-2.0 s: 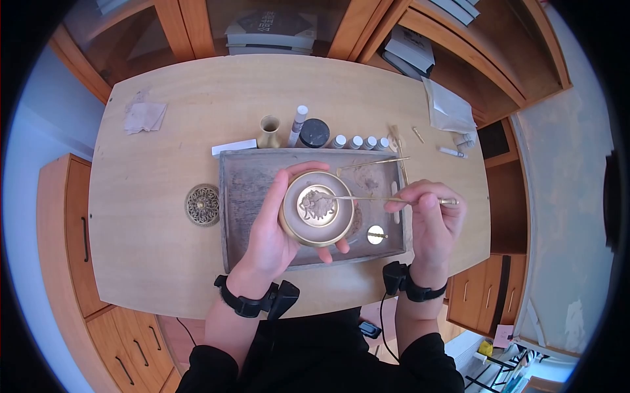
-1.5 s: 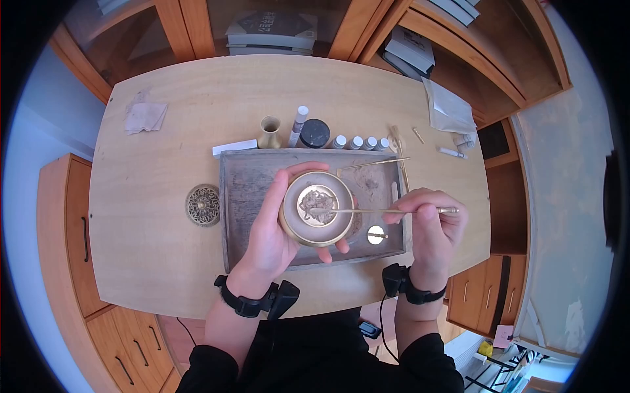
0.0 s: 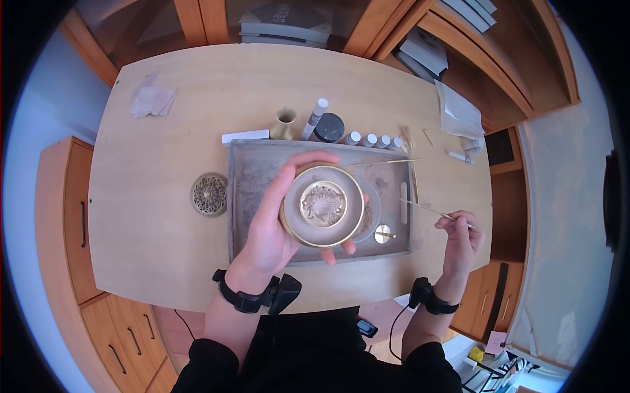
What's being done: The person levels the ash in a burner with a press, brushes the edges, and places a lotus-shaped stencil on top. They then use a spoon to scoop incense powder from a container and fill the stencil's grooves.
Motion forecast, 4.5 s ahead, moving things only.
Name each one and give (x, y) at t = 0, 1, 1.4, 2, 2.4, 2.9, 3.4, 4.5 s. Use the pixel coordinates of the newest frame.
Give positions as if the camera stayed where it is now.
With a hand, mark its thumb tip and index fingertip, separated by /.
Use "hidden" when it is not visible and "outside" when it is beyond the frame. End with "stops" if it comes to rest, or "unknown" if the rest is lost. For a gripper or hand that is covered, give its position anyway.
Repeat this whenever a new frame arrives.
brass incense burner with stencil: (323, 204) (306, 190) (304, 189) (304, 189) (304, 188) (312, 192) (400, 201) (364, 173)
thin brass spoon: (439, 213) (399, 175) stops
brass spatula with flat blade: (384, 162) (384, 162) (384, 162) (387, 161) (397, 155) (466, 156) (487, 196) (444, 178)
left hand: (281, 160)/(333, 155) (262, 153)/(315, 142) (261, 151)/(311, 140) (260, 151)/(312, 141) (259, 152)/(311, 141) (259, 157)/(314, 142) (359, 184)/(391, 108) (304, 114)/(358, 114)
right hand: (463, 218)/(454, 215) (410, 182)/(406, 176) (410, 176)/(409, 172) (414, 164)/(414, 153) (418, 159)/(418, 146) (476, 158)/(468, 155) (536, 212)/(521, 199) (507, 180)/(471, 177)

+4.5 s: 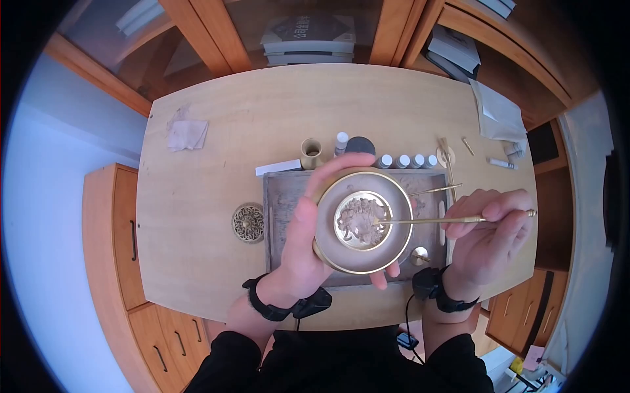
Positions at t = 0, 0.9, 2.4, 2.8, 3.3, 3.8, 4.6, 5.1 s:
brass spatula with flat blade: (451, 220) (453, 238) (447, 217) (442, 226) (453, 227) (438, 230) (442, 224) (453, 224)
right hand: (527, 217)/(488, 212) (530, 257)/(489, 236) (517, 207)/(479, 211) (514, 216)/(475, 217) (524, 229)/(486, 220) (508, 226)/(469, 220) (511, 216)/(472, 215) (530, 231)/(489, 220)

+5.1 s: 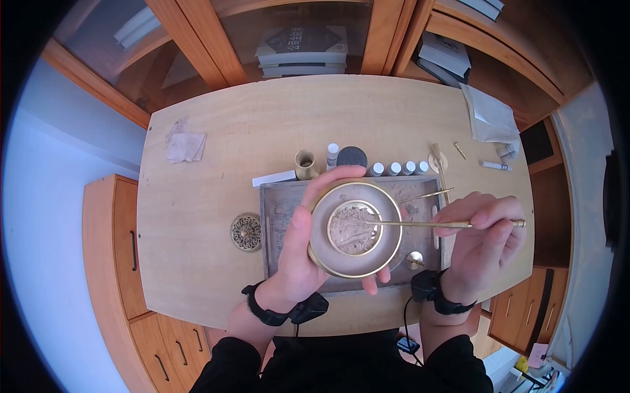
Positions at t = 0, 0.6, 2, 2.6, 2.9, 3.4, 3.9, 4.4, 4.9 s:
brass incense burner with stencil: (358, 229) (362, 230) (349, 241) (354, 235) (353, 235) (358, 233) (366, 238) (368, 245) (361, 245)
brass spatula with flat blade: (437, 224) (431, 228) (443, 238) (425, 233) (434, 227) (448, 225) (449, 234) (444, 234) (454, 233)
right hand: (515, 226)/(475, 219) (496, 222)/(461, 218) (520, 232)/(478, 227) (494, 222)/(454, 221) (503, 214)/(463, 216) (518, 222)/(478, 219) (525, 227)/(484, 222) (515, 219)/(476, 220) (528, 221)/(489, 223)

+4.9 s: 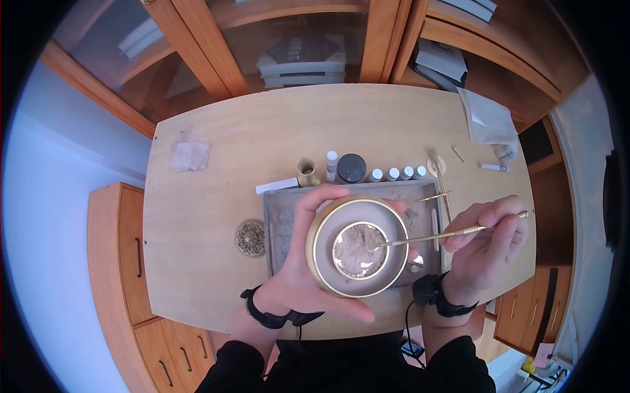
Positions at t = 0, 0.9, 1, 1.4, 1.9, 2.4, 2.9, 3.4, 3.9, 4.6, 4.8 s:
brass incense burner with stencil: (357, 247) (354, 232) (355, 232) (355, 232) (354, 232) (354, 231) (349, 226) (347, 260) (349, 242) stops
brass spatula with flat blade: (448, 234) (434, 221) (431, 225) (439, 232) (426, 229) (427, 227) (437, 224) (435, 250) (428, 243) (427, 238) (433, 240)
left hand: (367, 319)/(347, 180) (382, 291)/(339, 170) stops
right hand: (521, 219)/(483, 223) (501, 202)/(465, 208) (502, 205)/(465, 212) (514, 224)/(474, 223) (494, 214)/(457, 217) (495, 213)/(460, 217) (509, 215)/(474, 216) (511, 232)/(471, 230) (499, 235)/(461, 229) (492, 232)/(456, 228) (502, 233)/(463, 229)

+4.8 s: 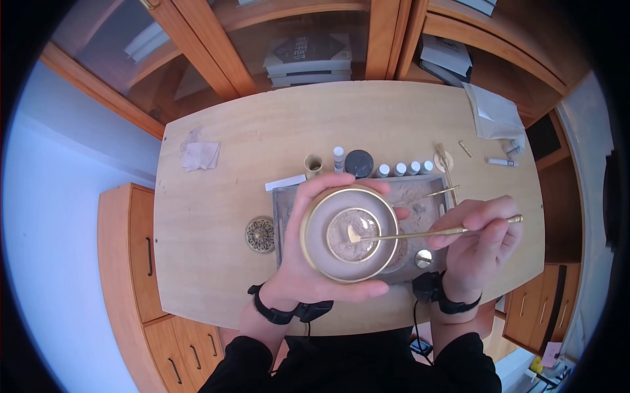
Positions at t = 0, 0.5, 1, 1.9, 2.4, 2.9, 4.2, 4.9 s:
brass incense burner with stencil: (349, 234) (325, 231) (328, 238) (333, 240) (335, 238) (334, 236) (274, 198) (332, 194)
brass spatula with flat blade: (437, 233) (430, 217) (423, 215) (414, 221) (409, 224) (408, 222) (456, 194) (446, 150)
left hand: (382, 299)/(352, 169) (385, 284)/(304, 167) (387, 292)/(314, 178) (391, 291)/(321, 179) (390, 292)/(320, 175) (391, 292)/(319, 170) (302, 230)/(258, 146) (278, 187)/(333, 145)
right hand: (505, 225)/(467, 222) (499, 196)/(465, 204) (491, 187)/(456, 197) (476, 195)/(440, 208) (471, 197)/(435, 209) (469, 194)/(434, 204) (484, 179)/(468, 187) (496, 149)/(474, 149)

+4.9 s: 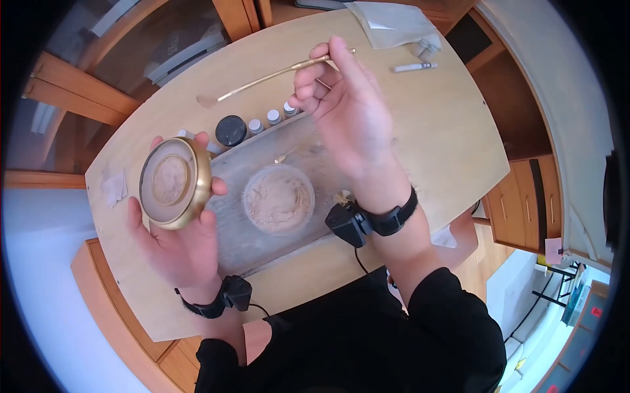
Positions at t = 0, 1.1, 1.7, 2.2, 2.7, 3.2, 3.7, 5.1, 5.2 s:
brass incense burner with stencil: (175, 182) (161, 200) (170, 204) (175, 203) (179, 204) (190, 203) (195, 201) (162, 226) (170, 230)
brass spatula with flat blade: (276, 74) (259, 135) (256, 147) (254, 148) (247, 149) (246, 149) (244, 146) (356, 137) (332, 147)
left hand: (123, 201)/(157, 136) (126, 212)/(152, 148) (131, 212)/(161, 151) (133, 204)/(165, 147) (138, 202)/(172, 150) (143, 190)/(188, 147) (145, 186)/(191, 146) (150, 293)/(168, 157) (186, 313)/(171, 164)
right hand: (351, 41)/(314, 55) (316, 55)/(283, 98) (304, 61)/(277, 107) (288, 68)/(267, 112) (276, 67)/(256, 113) (270, 69)/(255, 113) (265, 69)/(249, 111) (454, 60)/(402, 84) (445, 65)/(380, 97)

